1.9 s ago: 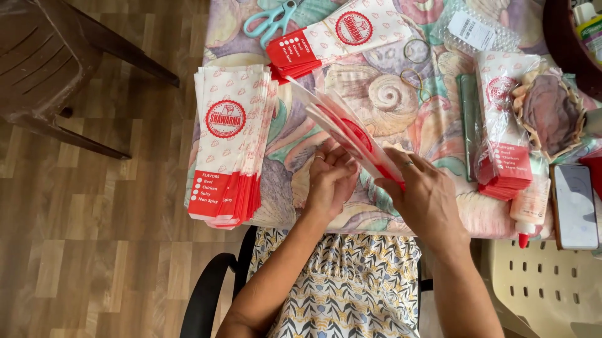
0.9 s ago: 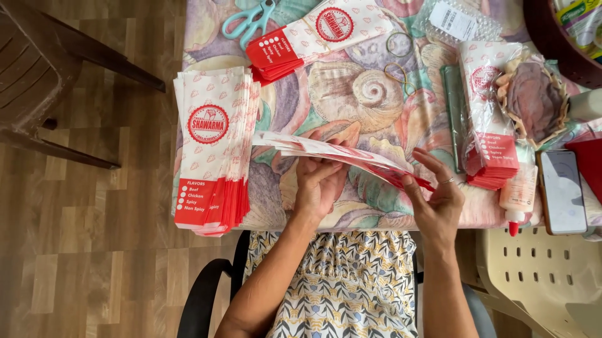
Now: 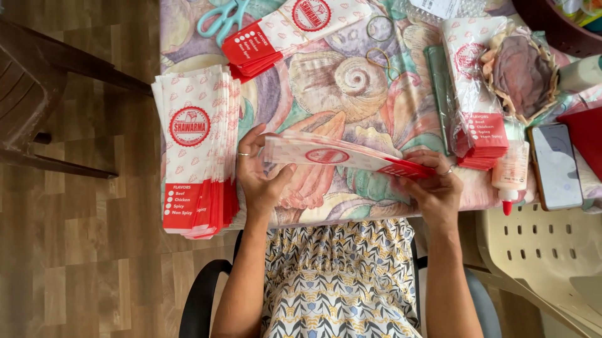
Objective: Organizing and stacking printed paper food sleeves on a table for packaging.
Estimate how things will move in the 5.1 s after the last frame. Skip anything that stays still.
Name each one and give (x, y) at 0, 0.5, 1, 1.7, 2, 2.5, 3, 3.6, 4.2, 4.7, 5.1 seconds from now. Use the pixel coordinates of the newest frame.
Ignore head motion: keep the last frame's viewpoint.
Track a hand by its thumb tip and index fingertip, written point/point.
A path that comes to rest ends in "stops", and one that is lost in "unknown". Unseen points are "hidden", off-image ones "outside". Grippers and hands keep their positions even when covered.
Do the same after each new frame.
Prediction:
bunch of red and white shawarma paper sleeves: (345, 156) (349, 168) (350, 169) (351, 175) (350, 170) (351, 167) (352, 165) (353, 168) stops
left hand: (297, 165)/(258, 125) (305, 168)/(291, 132) (308, 167)/(299, 137) (307, 169)/(298, 141) (307, 167)/(300, 140) (307, 165)/(301, 141) (309, 164)/(304, 143) (308, 168)/(302, 139) (308, 171)/(303, 144) stops
right hand: (393, 179)/(407, 163) (430, 191)/(429, 173) (429, 170)/(428, 168) (415, 184)/(427, 169) (430, 174)/(434, 171) (428, 182)/(434, 178) (431, 179)/(436, 170) (411, 183)/(419, 172) (431, 179)/(428, 176) (420, 184)/(420, 176) (416, 186)/(427, 184)

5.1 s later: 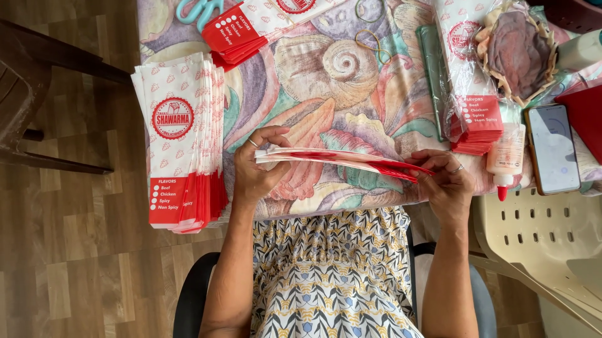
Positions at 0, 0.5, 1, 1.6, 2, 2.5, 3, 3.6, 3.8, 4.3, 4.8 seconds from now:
right hand: (408, 173)/(419, 170) (425, 166)/(428, 162) (420, 174)/(430, 166) (418, 168)/(425, 163) (420, 163)/(425, 161) (407, 184)/(425, 147) (400, 172)/(408, 157) (422, 168)/(415, 161) (414, 170)/(411, 164) (410, 177)/(418, 168) (421, 160)/(422, 158)

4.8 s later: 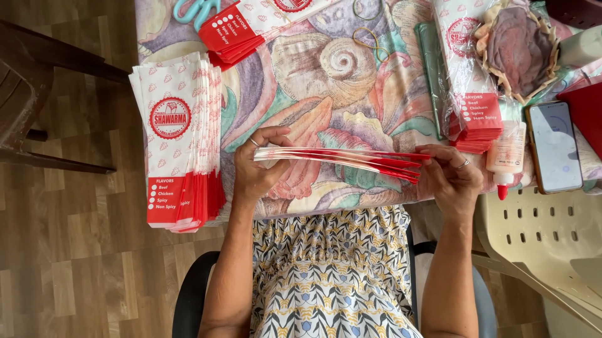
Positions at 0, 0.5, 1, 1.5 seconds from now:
bunch of red and white shawarma paper sleeves: (339, 159) (339, 152) (339, 173) (315, 207)
left hand: (293, 158)/(289, 133) (294, 152)/(286, 132) (281, 161)/(251, 118) (415, 239)/(411, 219)
right hand: (420, 158)/(421, 156) (406, 189)/(415, 169) (419, 194)/(427, 190) (416, 261)/(455, 235)

